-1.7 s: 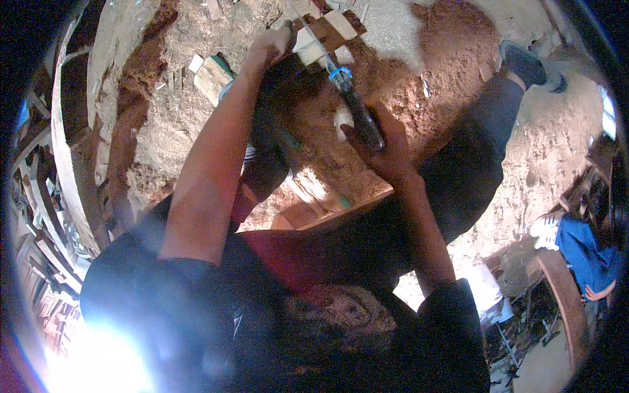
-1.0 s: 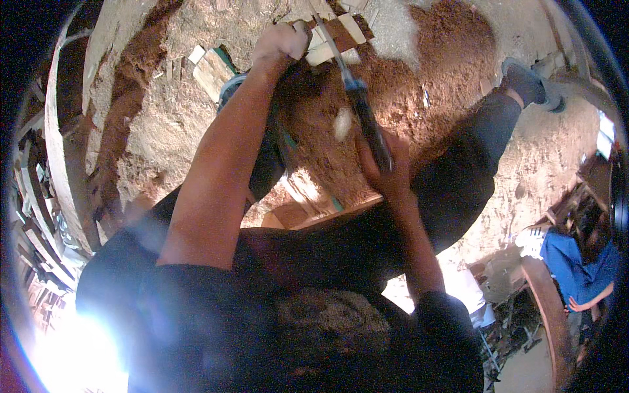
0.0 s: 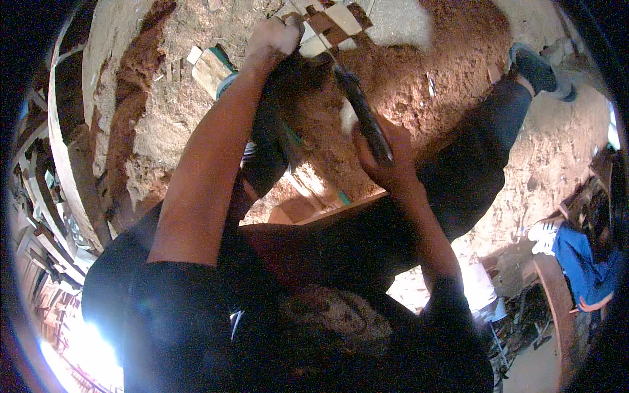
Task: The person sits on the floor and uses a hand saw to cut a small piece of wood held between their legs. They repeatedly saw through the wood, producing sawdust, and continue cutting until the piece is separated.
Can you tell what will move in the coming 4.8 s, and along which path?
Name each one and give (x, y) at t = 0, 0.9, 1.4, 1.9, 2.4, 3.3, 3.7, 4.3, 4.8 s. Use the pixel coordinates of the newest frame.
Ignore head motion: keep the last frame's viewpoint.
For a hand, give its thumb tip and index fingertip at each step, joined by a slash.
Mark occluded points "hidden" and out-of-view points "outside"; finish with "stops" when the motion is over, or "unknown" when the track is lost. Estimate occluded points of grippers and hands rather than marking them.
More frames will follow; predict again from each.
hand saw with black and blue handle: (346, 81) (364, 102) (380, 138) (366, 118) (329, 65) (344, 74) (377, 75) (353, 92) (338, 94)
light wooden workpiece: (317, 31) (315, 29) (314, 31) (311, 30) (304, 31) (298, 35) (310, 30) stops
left hand: (299, 22)/(286, 27) (295, 13)/(286, 23) (294, 18)/(284, 27) (289, 19)/(280, 28) (280, 20)/(263, 28) (279, 28)/(271, 23) (293, 14)/(275, 25) (291, 16)/(276, 29) (283, 19)/(272, 35)
right hand: (364, 141)/(364, 134) (376, 151)/(380, 154) (380, 175)/(383, 172) (376, 165)/(380, 163) (350, 121)/(353, 109) (358, 127)/(361, 121) (380, 120)/(383, 123) (359, 136)/(362, 136) (345, 139)/(348, 137)

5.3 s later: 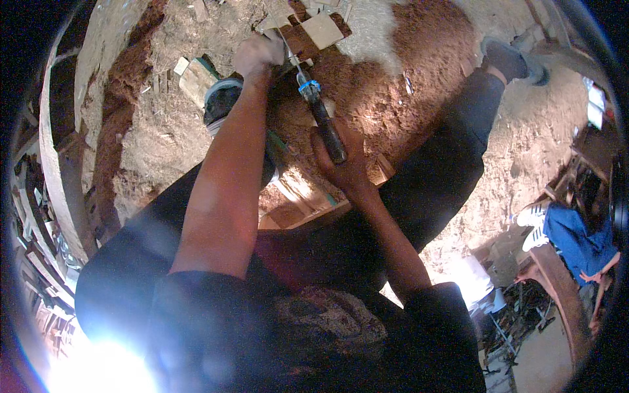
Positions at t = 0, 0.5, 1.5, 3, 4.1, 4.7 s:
hand saw with black and blue handle: (310, 89) (317, 101) (318, 94) (314, 102) (317, 85) (305, 74)
right hand: (314, 139)/(321, 136) (323, 147)/(328, 149) (326, 142)/(332, 142) (314, 145)/(319, 144) (318, 132)/(322, 128) (301, 116)/(320, 89)

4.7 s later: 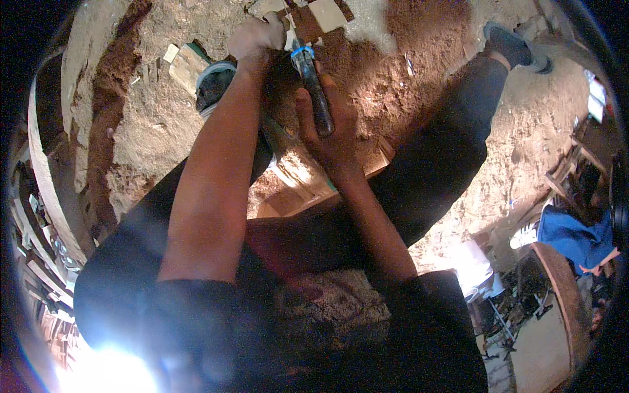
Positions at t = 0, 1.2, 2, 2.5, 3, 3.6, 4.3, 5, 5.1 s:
hand saw with black and blue handle: (303, 56) (302, 46) (314, 57) (308, 53) (312, 91) (319, 89) (330, 110) (307, 72) (321, 111)
right hand: (299, 100)/(318, 71) (305, 99)/(316, 74) (319, 100)/(324, 83) (309, 87)/(315, 65) (314, 127)/(323, 106) (324, 129)/(330, 113) (330, 140)/(334, 119) (305, 114)/(319, 88) (318, 147)/(329, 122)

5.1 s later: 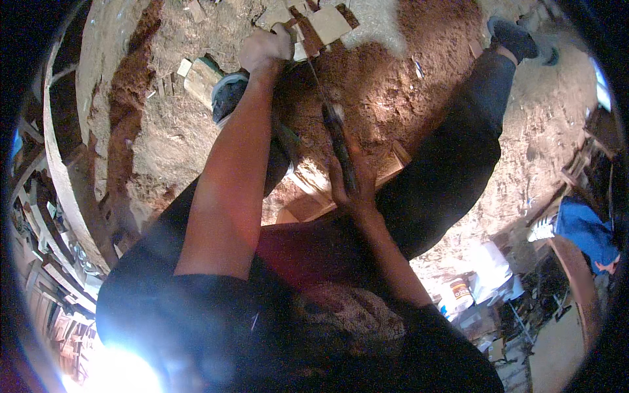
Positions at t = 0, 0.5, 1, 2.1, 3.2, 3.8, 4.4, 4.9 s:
hand saw with black and blue handle: (332, 116) (331, 107) (323, 65) (311, 62) (324, 73) (322, 74) (325, 78) (307, 46)
light wooden workpiece: (307, 33) (307, 31) (315, 24) (306, 33) (312, 33) (312, 33) (309, 35) (309, 30)
left hand: (279, 23)/(264, 39) (277, 22)/(269, 35) (289, 15)/(283, 26) (275, 26)/(267, 42) (284, 26)/(272, 41) stops
right hand: (331, 152)/(341, 127) (336, 144)/(339, 137) (318, 96)/(326, 90) (322, 100)/(328, 72) (331, 107)/(337, 81) (328, 103)/(338, 82) (333, 108)/(337, 84) (319, 90)/(323, 65)

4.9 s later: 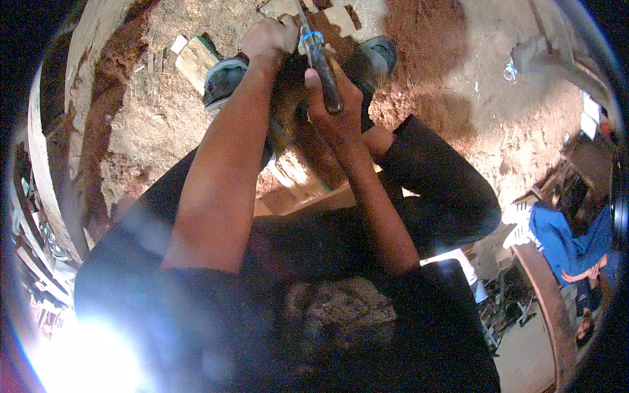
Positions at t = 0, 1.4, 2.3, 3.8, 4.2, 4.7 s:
hand saw with black and blue handle: (313, 41) (337, 98) (327, 106) (338, 122) (337, 113) (322, 90)
right hand: (317, 86)/(324, 62) (340, 131)/(347, 107) (327, 140)/(341, 114) (338, 149)/(345, 121) (338, 148)/(349, 124) (319, 125)/(336, 98)

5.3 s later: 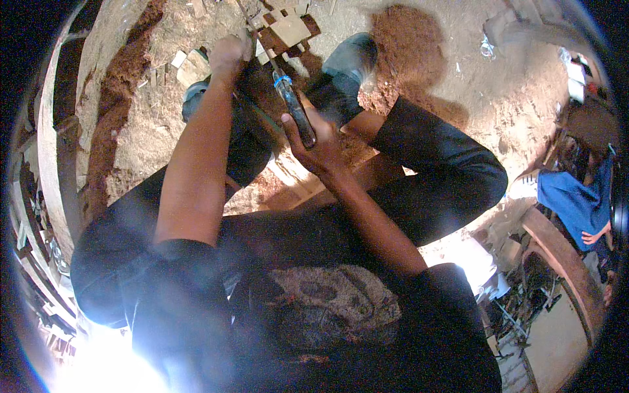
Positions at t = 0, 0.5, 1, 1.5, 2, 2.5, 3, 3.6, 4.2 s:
hand saw with black and blue handle: (283, 84) (279, 89) (271, 91) (308, 73) (321, 72) (316, 77) (325, 86) (320, 58) (329, 77)
light wooden workpiece: (267, 37) (264, 43) (256, 44) (272, 41) (276, 38) (282, 41) (279, 38) (290, 37) (293, 42)
left hand: (247, 34)/(234, 45) (245, 40)/(231, 46) (238, 35)/(224, 50) (267, 16)/(257, 24) (281, 12)/(265, 24) (279, 6)/(263, 26) (273, 11)/(258, 28) (279, 19)/(270, 30) (286, 19)/(274, 26)
right hand: (286, 119)/(298, 95) (278, 121)/(292, 90) (273, 124)/(283, 97) (309, 107)/(323, 83) (323, 107)/(332, 84) (314, 110)/(327, 90) (330, 120)/(338, 97) (327, 95)/(335, 73) (341, 104)/(342, 90)

